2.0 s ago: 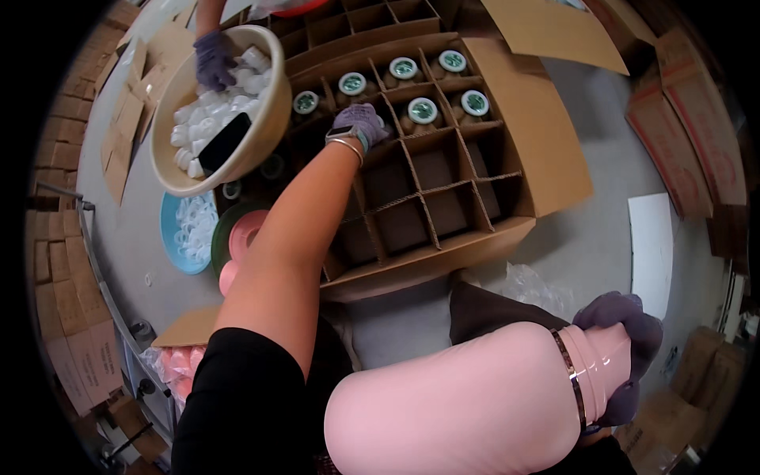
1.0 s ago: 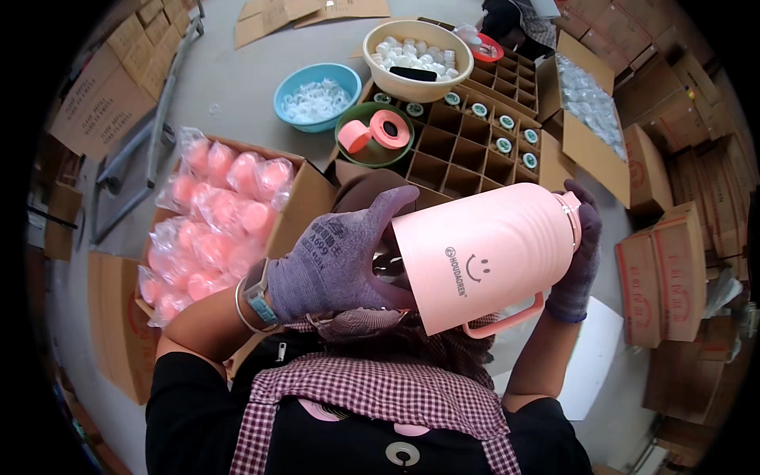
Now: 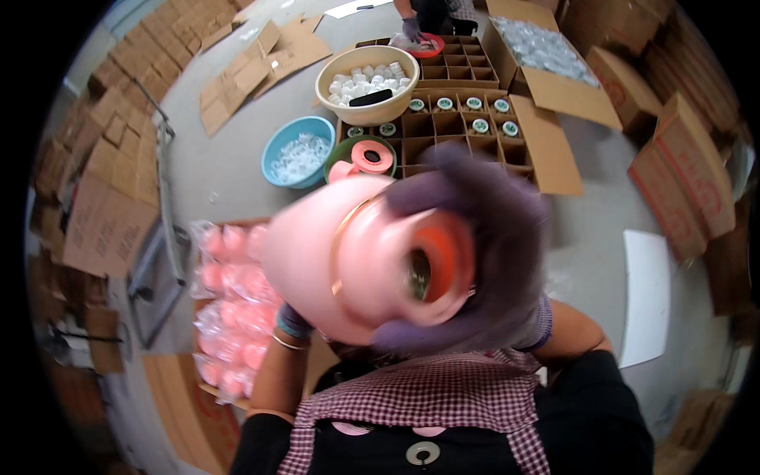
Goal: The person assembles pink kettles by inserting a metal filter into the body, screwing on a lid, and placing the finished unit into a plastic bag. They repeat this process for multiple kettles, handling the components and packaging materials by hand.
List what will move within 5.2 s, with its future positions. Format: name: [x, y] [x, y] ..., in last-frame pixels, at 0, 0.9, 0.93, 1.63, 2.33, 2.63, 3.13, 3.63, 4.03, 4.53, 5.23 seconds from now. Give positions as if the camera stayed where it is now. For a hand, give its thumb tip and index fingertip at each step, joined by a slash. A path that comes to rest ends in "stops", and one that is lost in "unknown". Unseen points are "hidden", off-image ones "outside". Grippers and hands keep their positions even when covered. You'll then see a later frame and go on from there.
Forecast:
pink kettle body: [356, 259] [339, 298] [339, 299] [264, 288] [296, 242] [324, 216] [384, 211] [442, 259] [441, 266] stops
silver glass liner: [418, 273] [362, 290] [364, 289] [264, 275] [301, 213] [319, 215] [365, 221] [445, 233] stops
white stopper: hidden hidden hidden hidden [322, 98] [324, 126] hidden hidden hidden hidden hidden
pink base with black center: [372, 156] [372, 156] [372, 156] [372, 156] [372, 156] [372, 156] [372, 156] [378, 157] [383, 148] [392, 150] [376, 160]
left hand: [335, 264]/[333, 231] [292, 281]/[319, 262] [289, 282]/[317, 263] [244, 302]/[245, 289] [256, 255]/[272, 240] [269, 238]/[291, 220] [354, 253]/[351, 224] [388, 154]/[384, 132] [387, 145]/[384, 136] [432, 176]/[395, 112] [434, 199]/[424, 143]
right hand: [390, 313]/[449, 136] [365, 330]/[338, 205] [367, 325]/[340, 209] [375, 112]/[375, 113] [324, 95]/[319, 79] [333, 149]/[325, 113] [515, 164]/[499, 155] [452, 214]/[439, 190] [464, 182]/[455, 139] [399, 137]/[412, 108] [405, 124]/[377, 128]

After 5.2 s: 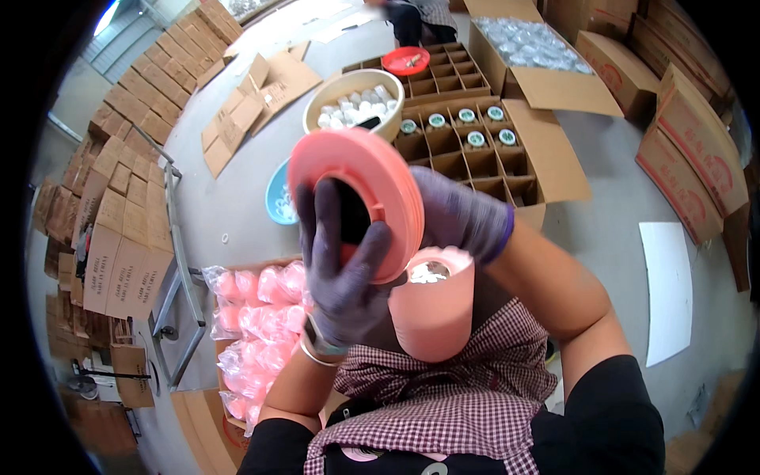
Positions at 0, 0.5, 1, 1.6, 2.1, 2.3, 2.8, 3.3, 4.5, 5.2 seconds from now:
pink kettle body: [432, 309] [426, 307] [437, 319] [441, 362] [442, 346] [469, 304] [455, 305] [442, 305] [466, 364] [428, 343]
pink base with black center: [355, 208] [425, 256] [418, 267] [440, 358] [454, 330] [482, 256] [441, 254] [436, 270] [504, 365] [410, 303]
green-handled pronged tool: hidden [374, 198] [374, 198] [374, 198] [374, 198] [374, 198] [374, 198] [374, 198] [517, 451] [363, 164]
left hand: [402, 259]/[374, 209] [406, 269]/[421, 251] [456, 322]/[440, 262] [457, 295]/[471, 275] [398, 356]/[419, 295] [467, 343]/[418, 298] [422, 340]/[400, 285] [366, 332]/[371, 291] [437, 338]/[473, 321] [355, 355]/[367, 325]
right hand: [355, 189]/[336, 190] [454, 264]/[431, 247] [445, 231]/[415, 243] [428, 451]/[377, 441] [461, 438]/[371, 372] [432, 284]/[425, 255] [392, 305]/[378, 259] [346, 225]/[348, 232] [483, 399]/[483, 407] [364, 158]/[364, 162]

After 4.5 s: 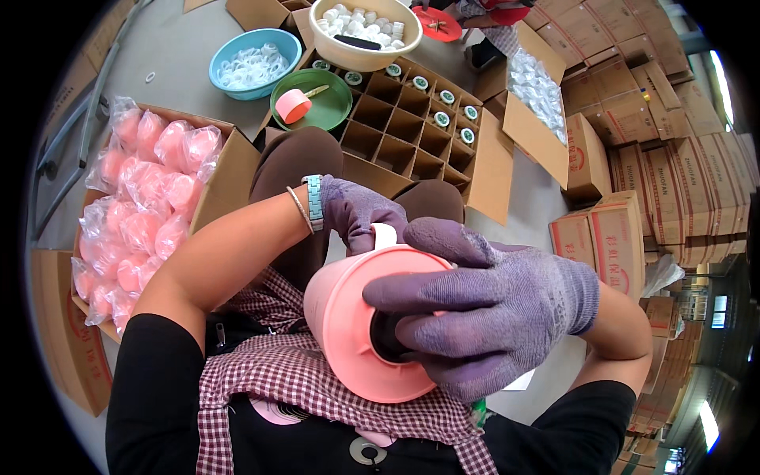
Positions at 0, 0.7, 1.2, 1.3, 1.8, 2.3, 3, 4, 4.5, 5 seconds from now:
pink kettle body: [350, 311] [310, 257] [307, 281] [307, 274] [243, 101] [255, 122] [243, 131] [344, 266] [344, 260] [334, 262]
pink base with black center: [392, 327] [311, 204] [297, 242] [298, 238] hidden hidden hidden hidden hidden hidden
pink cup lid: [293, 106] [293, 106] [292, 111] [298, 118] [403, 78] [396, 175] [376, 185] [371, 177] [365, 165] [359, 168]
green-handled pronged tool: [477, 410] [382, 67] hidden hidden hidden hidden hidden [322, 101] stops
clear plastic bag: hidden hidden hidden hidden hidden hidden hidden hidden [85, 250] [67, 245]
left hand: [357, 269]/[395, 268] [264, 253]/[276, 224] [249, 270]/[265, 245] [254, 268]/[269, 248] [204, 151]/[231, 136] [203, 171]/[246, 159] [198, 174]/[237, 149] [125, 170]/[123, 155] [70, 254]/[61, 260] [40, 260]/[40, 255]
right hand: [442, 348]/[451, 356] [384, 62]/[378, 65] [289, 114]/[299, 95] [293, 122]/[306, 105] [407, 131]/[445, 58] [387, 164]/[385, 142] [396, 250]/[400, 168] [390, 184]/[395, 170] [387, 172]/[389, 155] [386, 176]/[385, 163]

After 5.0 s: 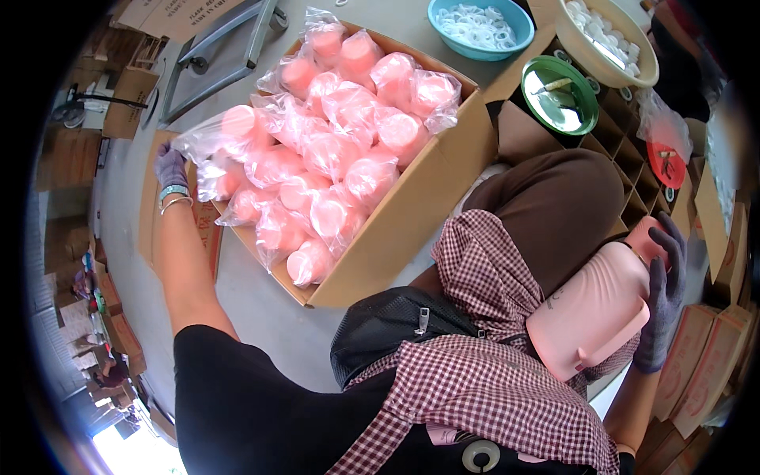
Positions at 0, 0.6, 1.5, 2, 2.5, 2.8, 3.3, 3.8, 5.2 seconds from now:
pink kettle body: [590, 311] [590, 313] [606, 290] stops
clear plastic bag: hidden hidden hidden hidden [738, 300] hidden [698, 185] [749, 202] hidden
pink kettle body: [241, 140] [205, 92] [683, 314] [548, 464] [552, 375] [584, 334] [598, 287] [587, 385] [518, 285]
clear plastic bag: [216, 137] [168, 106] hidden hidden [617, 439] outside [582, 338] [589, 433] [517, 293]
pink cup lid: [239, 121] [196, 44] [150, 177] hidden outside outside [605, 382] hidden [552, 409]
left hand: [173, 143]/[173, 139] [90, 117]/[88, 106] unknown

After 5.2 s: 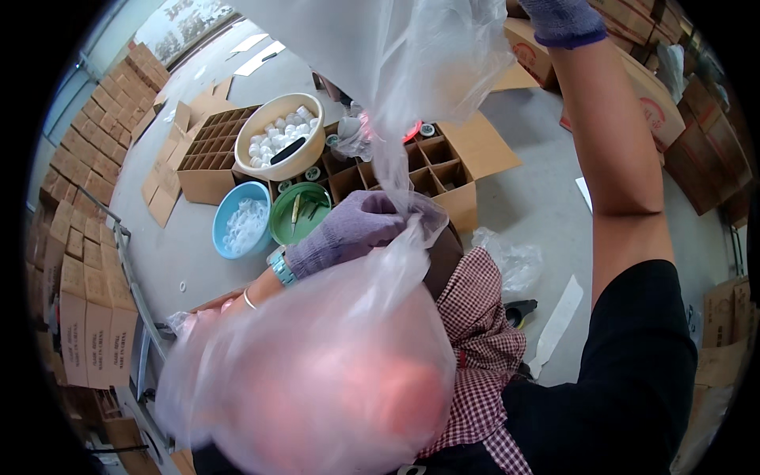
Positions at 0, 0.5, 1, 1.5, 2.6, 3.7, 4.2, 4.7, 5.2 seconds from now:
pink kettle body: [386, 289] [386, 289] [386, 289] [386, 289] [386, 289] [376, 319] [392, 316] [366, 309] [175, 425]
pink cup lid: [353, 237] [353, 237] [353, 237] [353, 237] [353, 237] [326, 252] [343, 253] [337, 262] [158, 444]
clear plastic bag: [398, 59] [535, 227] [496, 225] [450, 146] [322, 157] [339, 267] [400, 292] [364, 314] [176, 421]
pink kettle body: [332, 362] [369, 360] [374, 365] [254, 397] [258, 407] stops
clear plastic bag: [309, 374] [322, 379] [321, 420] [217, 400] [235, 411] stops
pink cup lid: [404, 398] [402, 392] [414, 357] hidden hidden hidden hidden hidden hidden
left hand: [415, 224]/[419, 212] [289, 273]/[311, 228] [240, 304]/[239, 295] [252, 410]/[252, 408] [289, 194]/[287, 183] [373, 375]/[376, 367] [364, 404]/[361, 394] [361, 309]/[340, 303] [200, 433]/[192, 430]
right hand: outside [549, 198]/[550, 195] [517, 212]/[513, 211] [502, 104]/[478, 109] [363, 152]/[361, 128] [396, 283]/[386, 257] [470, 347]/[458, 340] [388, 394]/[376, 391] [381, 322]/[365, 320]

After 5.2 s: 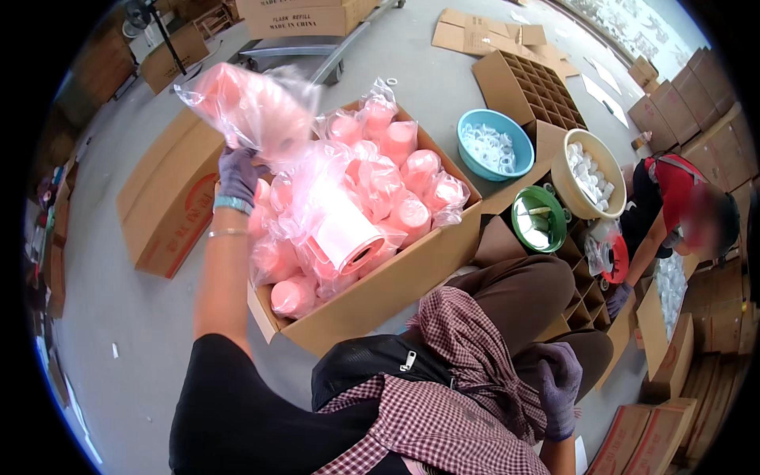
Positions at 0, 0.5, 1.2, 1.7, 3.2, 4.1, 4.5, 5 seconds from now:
pink kettle body: [255, 109] [320, 148] [306, 154] hidden hidden hidden hidden hidden
pink cup lid: [217, 88] [322, 127] [305, 147] hidden hidden hidden hidden hidden
clear plastic bag: [261, 109] [319, 138] [305, 151] hidden hidden hidden hidden hidden
pink kettle body: [342, 232] [342, 232] [342, 232] [399, 220] [490, 196] [535, 213] [575, 264] [635, 303]
clear plastic bag: [315, 196] [315, 196] [315, 196] [314, 188] [370, 219] [370, 219] [370, 219] hidden
pink cup lid: hidden hidden hidden [345, 180] [602, 276] [564, 220] [564, 220] hidden
pink base with black center: [361, 254] [361, 254] [361, 254] [445, 248] hidden [459, 145] [528, 190] [552, 218]
left hand: [258, 147]/[254, 133] [291, 174]/[289, 167] [287, 159]/[285, 155] [306, 185]/[304, 178] [462, 186]/[459, 169] [458, 171]/[459, 156] [518, 194]/[530, 198] [547, 227]/[547, 208]
right hand: [541, 366]/[539, 352] [523, 363]/[521, 351] [405, 261]/[416, 263] [430, 233]/[431, 239] [592, 296]/[634, 265] [580, 273]/[595, 241] [607, 311]/[611, 293] [609, 339]/[628, 327]

